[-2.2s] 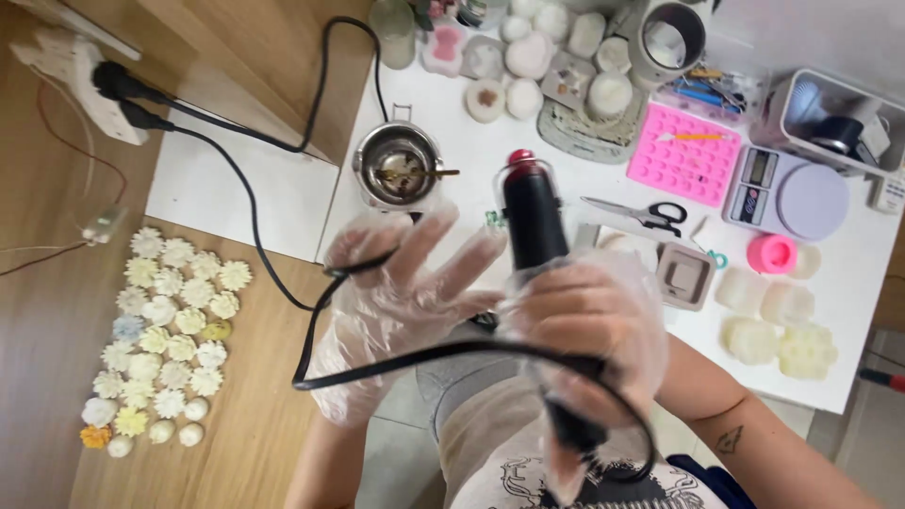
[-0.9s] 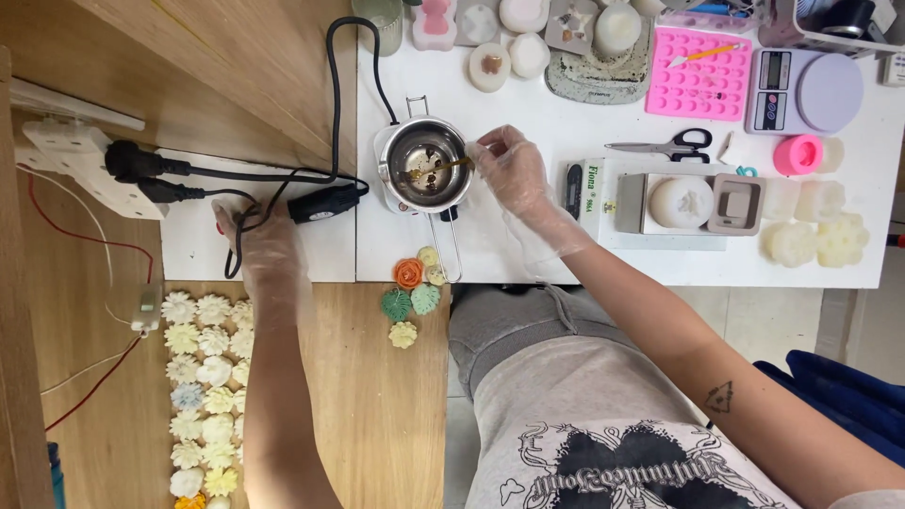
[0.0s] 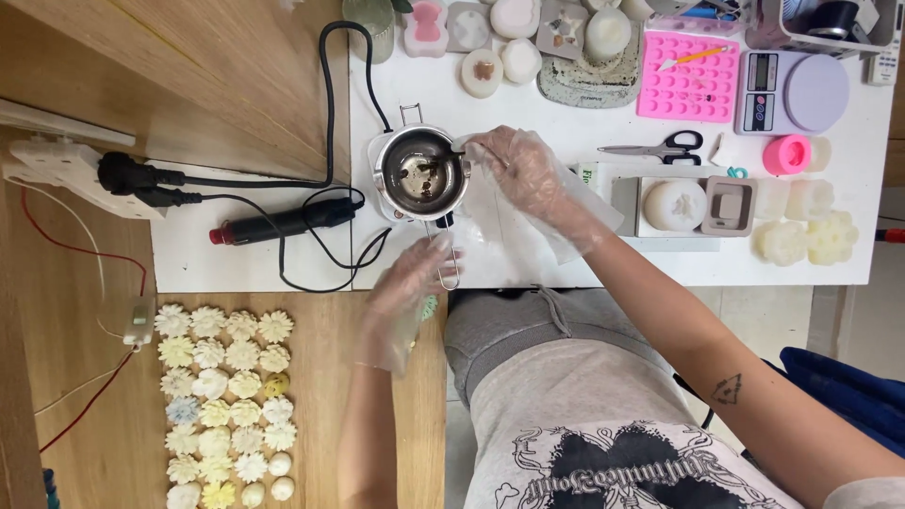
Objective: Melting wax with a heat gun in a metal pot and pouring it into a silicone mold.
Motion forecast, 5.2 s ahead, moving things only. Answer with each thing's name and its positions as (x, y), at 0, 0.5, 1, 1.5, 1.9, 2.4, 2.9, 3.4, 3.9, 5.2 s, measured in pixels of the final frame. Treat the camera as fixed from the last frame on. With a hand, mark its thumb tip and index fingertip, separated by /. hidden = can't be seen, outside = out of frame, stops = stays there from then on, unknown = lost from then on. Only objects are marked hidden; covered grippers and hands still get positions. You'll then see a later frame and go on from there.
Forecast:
steel melting pot: (421, 173) (430, 174) (562, 158) (669, 146) (657, 147) (627, 146) (618, 144) (634, 148) (669, 153) (632, 153)
long gold spoon: (458, 154) (492, 145) (644, 138) (685, 166) (694, 159) (715, 178) (719, 188) (732, 173) (703, 169) (717, 191)
left hand: (453, 244)/(442, 246) (455, 245)/(462, 274) (560, 244)/(548, 284) (647, 235)/(623, 274) (635, 229)/(606, 278) (613, 224)/(586, 268) (606, 224)/(585, 260) (617, 227)/(591, 270) (641, 235)/(614, 274) (616, 232)/(590, 280)
right hand: (478, 153)/(468, 142) (513, 146)/(497, 133) (686, 135)/(660, 130) (732, 147)/(701, 152) (748, 136)/(711, 145) (774, 160)/(743, 168) (736, 193)/(730, 196) (789, 173)/(763, 173) (753, 162)/(721, 164) (775, 182)/(745, 189)

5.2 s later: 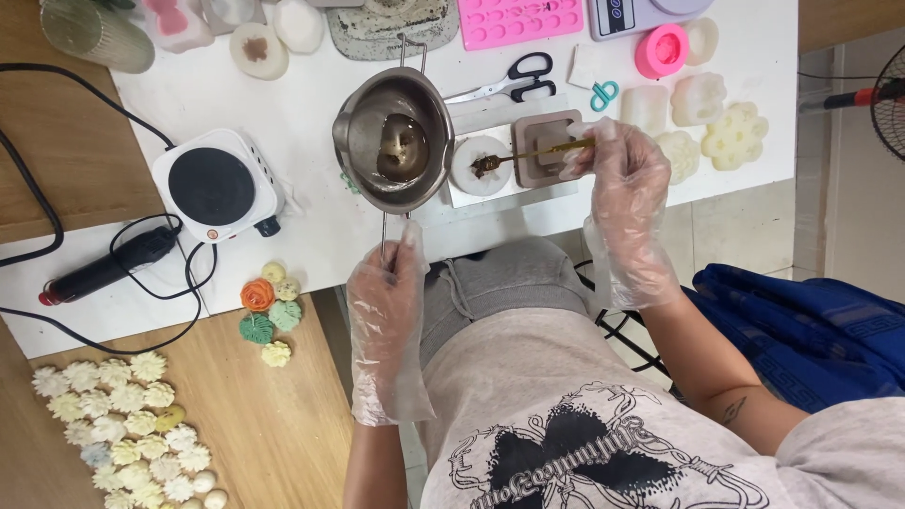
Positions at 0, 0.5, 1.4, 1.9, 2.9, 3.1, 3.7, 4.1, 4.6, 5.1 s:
steel melting pot: (394, 140) (400, 141) (432, 133) (423, 132) (424, 137) (426, 136) (428, 137) (433, 143) (429, 142) (404, 145)
long gold spoon: (534, 153) (515, 168) (475, 141) (526, 142) (491, 130) (477, 144) (465, 142) (459, 143) (462, 143) (517, 163)
left hand: (413, 228)/(407, 282) (414, 232)/(408, 278) (438, 234)/(431, 272) (432, 229)/(422, 272) (431, 235)/(423, 270) (431, 235)/(426, 261) (435, 234)/(428, 267) (436, 241)/(431, 266) (432, 243)/(429, 262) (416, 239)/(412, 265)
right hand: (604, 127)/(584, 138) (549, 184)/(555, 179) (541, 114)/(520, 129) (599, 117)/(576, 127) (544, 122)/(523, 120) (534, 116)/(514, 127) (527, 113)/(506, 123) (518, 111)/(499, 123) (529, 110)/(506, 120) (576, 149)/(556, 150)

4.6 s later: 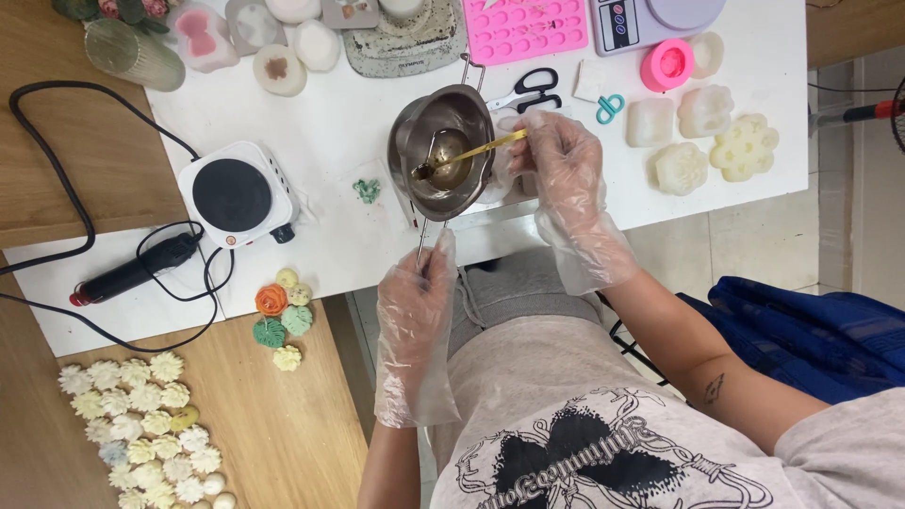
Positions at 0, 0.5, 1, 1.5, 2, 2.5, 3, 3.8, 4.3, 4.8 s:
steel melting pot: (441, 151) (417, 154) (426, 163) (405, 176) (406, 177) (411, 173) (417, 171) (434, 166) (443, 165) (448, 166)
long gold spoon: (472, 151) (525, 169) (529, 156) (499, 148) (505, 153) (508, 150) (512, 145) (525, 140) (534, 147) (529, 147)
left hand: (444, 246)/(441, 265) (428, 243)/(425, 269) (429, 255)/(424, 276) (422, 272)/(420, 284) (424, 273)/(420, 279) (428, 272)/(422, 276) (427, 270)/(423, 284) (435, 270)/(429, 282) stops
right hand: (535, 119)/(514, 129) (582, 155)/(563, 157) (596, 147)/(581, 145) (557, 134)/(536, 128) (556, 140)/(535, 134) (560, 138)/(540, 131) (565, 135)/(549, 127) (572, 134)/(559, 132) (567, 142)/(552, 133) (560, 146)/(547, 137)

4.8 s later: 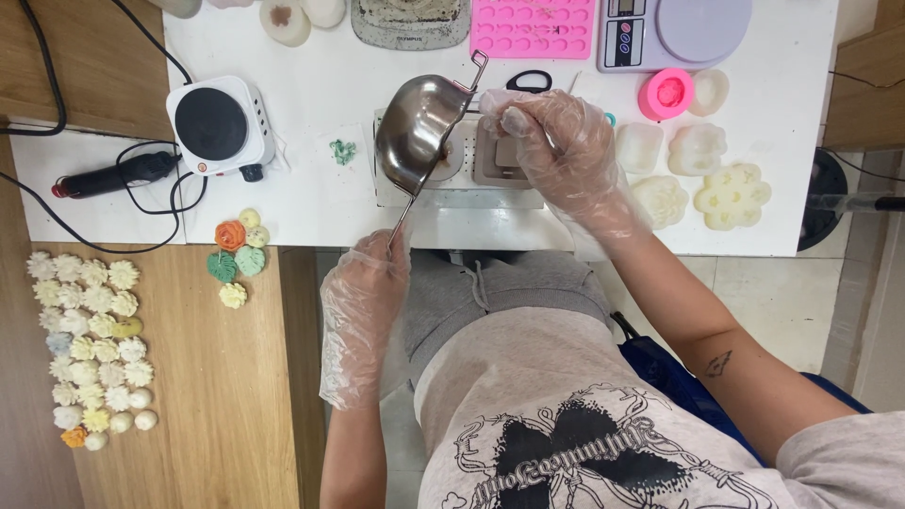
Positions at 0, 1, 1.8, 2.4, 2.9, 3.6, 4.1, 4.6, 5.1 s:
long gold spoon: (478, 112) (493, 89) (482, 96) (487, 97) (495, 107) (499, 123) (473, 126) (471, 123) (471, 140)
right hand: (505, 113)/(498, 106) (529, 102)/(507, 76) (515, 98)/(498, 83) (527, 102)/(503, 92) (529, 113)/(528, 107) (541, 132)/(535, 117) (523, 121)/(512, 111) (521, 116)/(492, 103) (507, 137)/(483, 121)

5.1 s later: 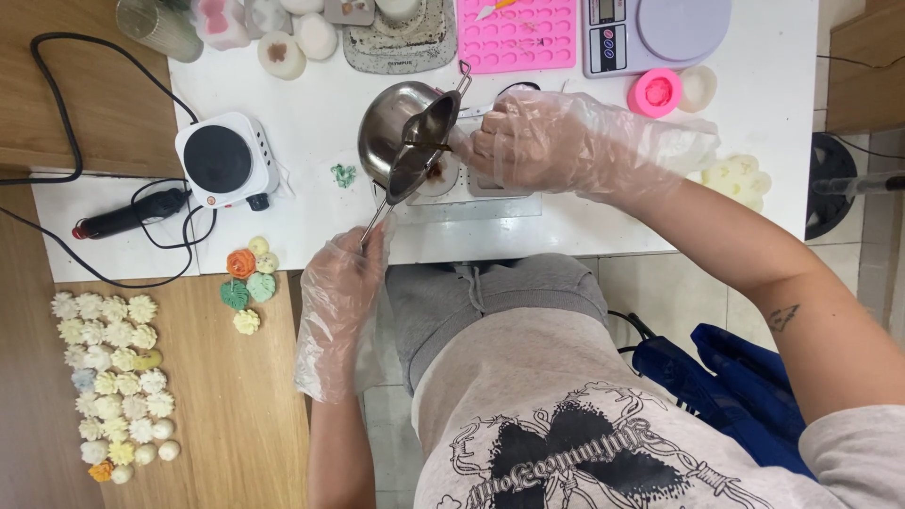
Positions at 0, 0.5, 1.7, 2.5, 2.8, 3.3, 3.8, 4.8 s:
long gold spoon: (444, 147) (446, 161) (452, 160) (456, 158) (463, 165) (460, 147) (442, 148) (450, 159)
right hand: (480, 142)/(453, 128) (491, 161)/(469, 149) (498, 142)/(489, 126) (531, 131)/(505, 111) (521, 160)/(492, 141) (525, 157)/(489, 145) (496, 156)/(472, 144) (504, 151)/(483, 137)

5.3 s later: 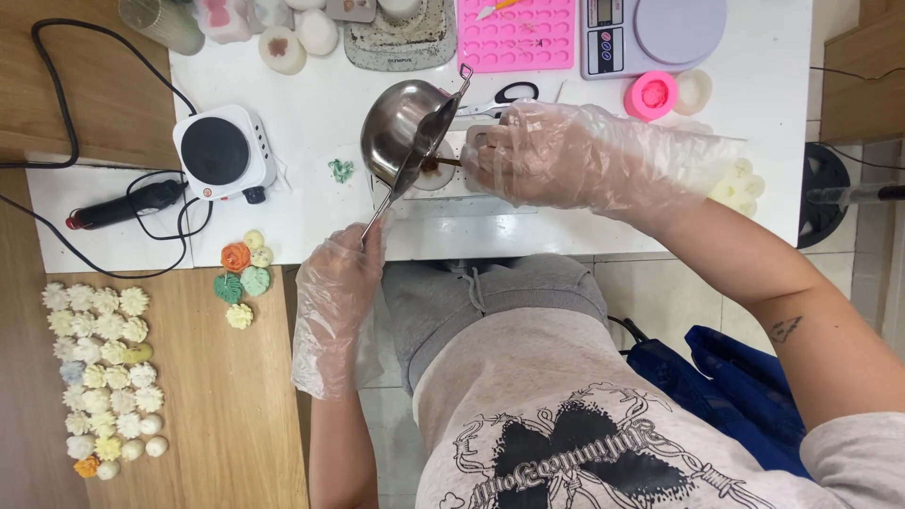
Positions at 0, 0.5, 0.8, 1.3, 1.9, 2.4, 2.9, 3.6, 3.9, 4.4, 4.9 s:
right hand: (494, 133)/(476, 138) (496, 143)/(479, 142) (509, 131)/(480, 150) (504, 150)/(475, 142) (513, 156)/(484, 154) (522, 151)/(485, 147) (514, 170)/(481, 169) (506, 170)/(482, 165) (504, 174)/(481, 170) (501, 173)/(480, 162) (507, 171)/(485, 171)

